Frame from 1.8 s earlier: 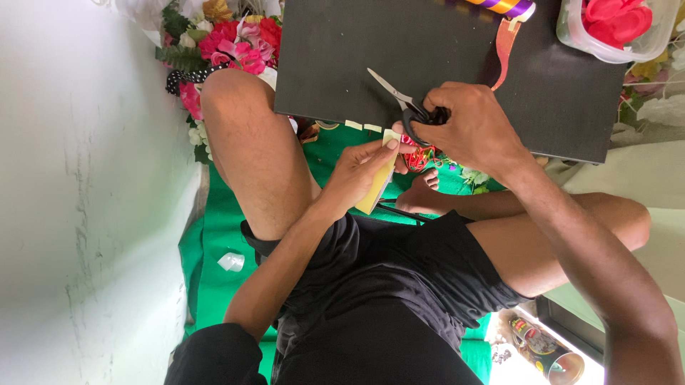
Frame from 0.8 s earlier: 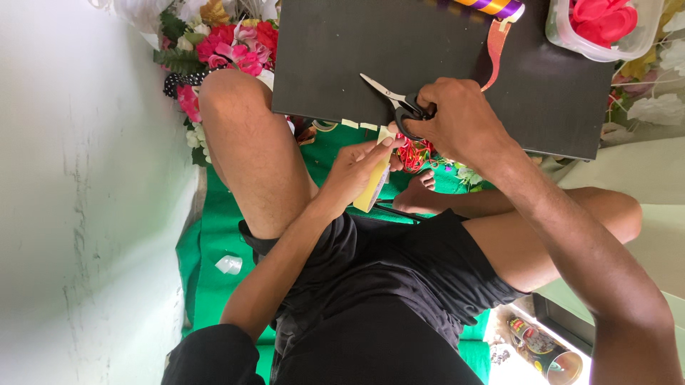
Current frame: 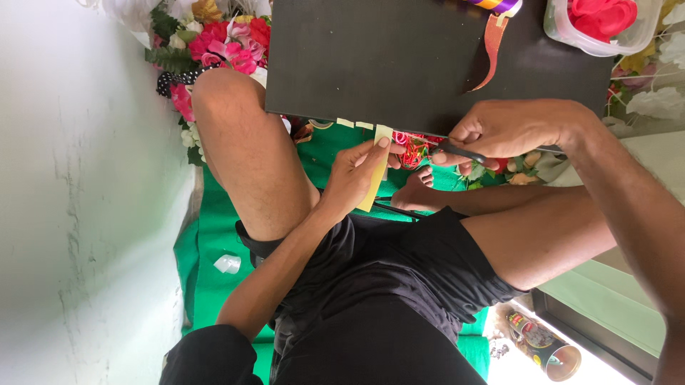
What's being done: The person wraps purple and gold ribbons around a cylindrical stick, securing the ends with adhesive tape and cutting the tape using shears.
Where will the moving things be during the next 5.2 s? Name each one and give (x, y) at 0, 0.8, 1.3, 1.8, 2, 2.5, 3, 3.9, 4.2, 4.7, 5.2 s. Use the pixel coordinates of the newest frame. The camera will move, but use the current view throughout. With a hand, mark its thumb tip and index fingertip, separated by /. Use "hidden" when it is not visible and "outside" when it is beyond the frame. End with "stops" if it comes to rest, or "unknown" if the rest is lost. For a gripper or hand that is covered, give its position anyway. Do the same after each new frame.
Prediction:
black-handled scissors: (447, 147) (434, 143) (431, 143) (436, 142) (435, 143) (439, 147) (428, 132) (389, 97) (390, 96) (422, 95) (416, 100)
roll of yellowish tape: (372, 182) (373, 184) (373, 184) (372, 185) (372, 185) (370, 186) (369, 187) (366, 187) (365, 198) (396, 182) (395, 181)
left hand: (385, 140)/(405, 151) (386, 140)/(405, 154) (386, 141)/(405, 155) (385, 141)/(406, 155) (386, 141)/(404, 154) (386, 142)/(398, 162) (383, 143)/(396, 161) (382, 142)/(395, 161) (385, 160)/(397, 178) (411, 140)/(429, 142) (406, 138)/(426, 146)
right hand: (435, 159)/(488, 154) (420, 157)/(463, 170) (433, 147)/(469, 160) (423, 153)/(478, 134) (431, 151)/(478, 149) (427, 163)/(479, 161) (427, 152)/(482, 138) (397, 117)/(433, 119) (402, 118)/(436, 118) (433, 121)/(450, 123) (427, 121)/(452, 123)

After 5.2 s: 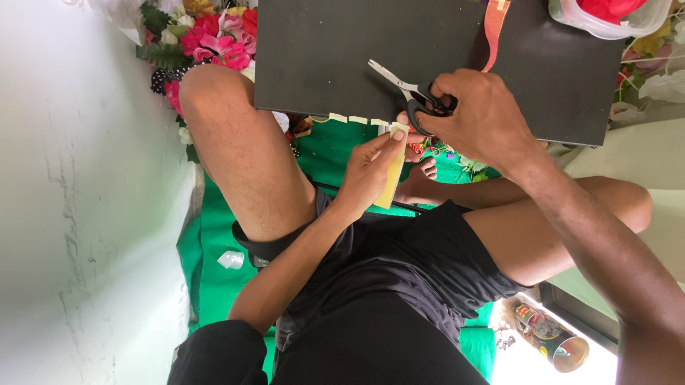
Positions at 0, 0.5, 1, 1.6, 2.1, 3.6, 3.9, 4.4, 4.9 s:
black-handled scissors: (412, 92) (407, 93) (421, 99) (462, 144) (450, 137) (446, 136) (447, 136) (449, 140) (461, 117)
roll of yellowish tape: (391, 178) (390, 178) (388, 178) (390, 180) (391, 179) (392, 180) (392, 180) (391, 183) (403, 184)
left hand: (402, 133)/(423, 140) (402, 133)/(423, 140) (400, 134)/(418, 135) (404, 136)/(421, 147) (405, 135)/(422, 149) (406, 136)/(425, 145) (406, 135)/(425, 147) (407, 140)/(425, 155) (424, 142)/(442, 149)
right hand: (423, 114)/(450, 116) (420, 117)/(447, 114) (430, 120)/(453, 114) (446, 160)/(504, 159) (439, 155)/(486, 161) (439, 151)/(481, 162) (438, 152)/(492, 137) (447, 152)/(498, 133) (452, 137)/(497, 150)

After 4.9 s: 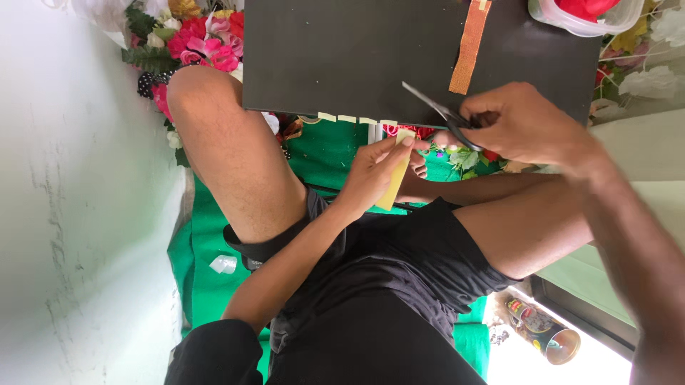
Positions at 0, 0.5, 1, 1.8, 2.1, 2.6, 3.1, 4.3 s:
black-handled scissors: (446, 114) (420, 100) (414, 99) (452, 117) (476, 144) (459, 140) stops
right hand: (439, 135)/(483, 146) (431, 116)/(444, 121) (419, 116)/(439, 116) (447, 144)/(486, 144) (461, 159)/(514, 165) (443, 153)/(492, 160) (440, 153)/(491, 160) (446, 157)/(500, 133)

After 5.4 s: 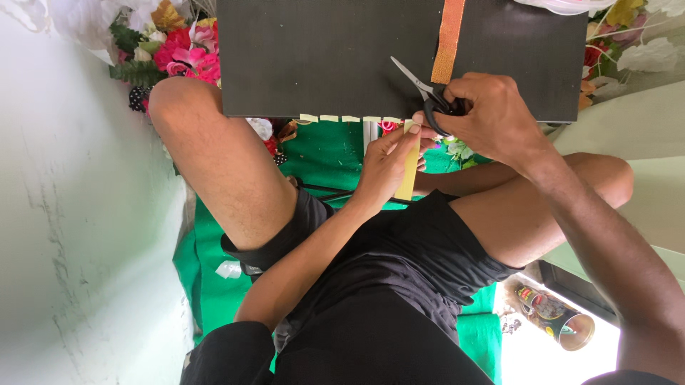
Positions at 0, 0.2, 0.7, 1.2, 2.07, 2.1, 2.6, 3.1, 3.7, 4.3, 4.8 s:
black-handled scissors: (426, 92) (424, 92) (420, 91) (435, 91) (464, 130) (464, 130) (457, 128) (455, 129) (460, 131) (495, 131) (522, 73)
roll of yellowish tape: (407, 172) (405, 171) (406, 171) (406, 171) (404, 174) (404, 174) (405, 174) (406, 174) (406, 174) (395, 208) (317, 31)
left hand: (420, 127)/(434, 128) (417, 126)/(434, 133) (415, 127)/(429, 135) (414, 128)/(433, 129) (414, 131)/(433, 137) (414, 131)/(433, 137) (417, 130)/(434, 137) (414, 131)/(434, 141) (416, 131)/(433, 141) (416, 177)/(429, 184) (319, 30)/(313, 24)
right hand: (440, 111)/(451, 115) (435, 106)/(448, 111) (431, 110)/(456, 115) (446, 113)/(477, 109) (456, 149)/(505, 143) (455, 149)/(506, 139) (444, 144)/(494, 147) (448, 145)/(492, 143) (450, 145)/(502, 132) (486, 151)/(544, 132) (512, 103)/(543, 105)

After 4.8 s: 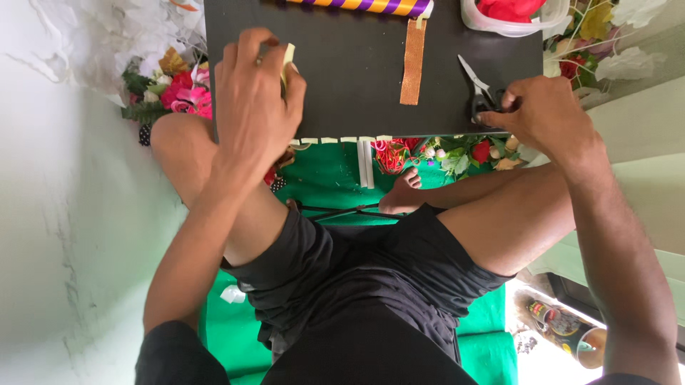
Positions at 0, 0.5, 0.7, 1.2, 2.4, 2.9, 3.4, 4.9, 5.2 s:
roll of yellowish tape: (285, 66) (275, 53) (251, 69) stops
purple and gold striped stick: (359, 4) (359, 4) (359, 4) outside (415, 15) outside outside outside outside
copper glitter ribbon strip: (413, 62) (413, 62) (413, 62) (413, 62) (445, 16) (431, 30) (432, 34) (426, 40) (426, 39)
left hand: (287, 65)/(283, 60) (304, 44)/(270, 11) (359, 39)/(343, 1) outside outside (429, 1)/outside outside outside/(434, 16) outside/(436, 25)
right hand: (479, 117)/(508, 116) (491, 107)/(520, 103) (498, 127)/(516, 133) (458, 196)/(461, 199) outside outside/(444, 2) outside/(450, 11) (443, 0)/(444, 20) outside/(445, 17)

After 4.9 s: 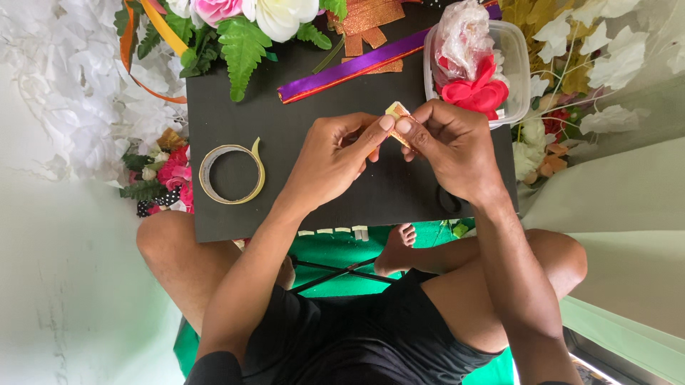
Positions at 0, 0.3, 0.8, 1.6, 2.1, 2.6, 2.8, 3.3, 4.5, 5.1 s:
purple and gold striped stick: (374, 148) (369, 157) (349, 186) (347, 204) (347, 196) (350, 199) (351, 200) (362, 189) (355, 197) (359, 204)
left hand: (388, 121)/(393, 137) (389, 120)/(395, 147) (392, 116)/(399, 147) (396, 122)/(399, 159) (385, 110)/(395, 154) (388, 113)/(395, 157) (387, 113)/(394, 156) (390, 114)/(408, 143) (390, 112)/(400, 156) (399, 119)/(406, 161)
right hand: (401, 122)/(405, 136) (403, 123)/(405, 135) (404, 125)/(410, 138) (398, 127)/(395, 124) (411, 126)/(415, 136) (407, 125)/(411, 135) (408, 124)/(411, 132) (411, 127)/(402, 125) (407, 123)/(411, 131) (404, 127)/(402, 130)

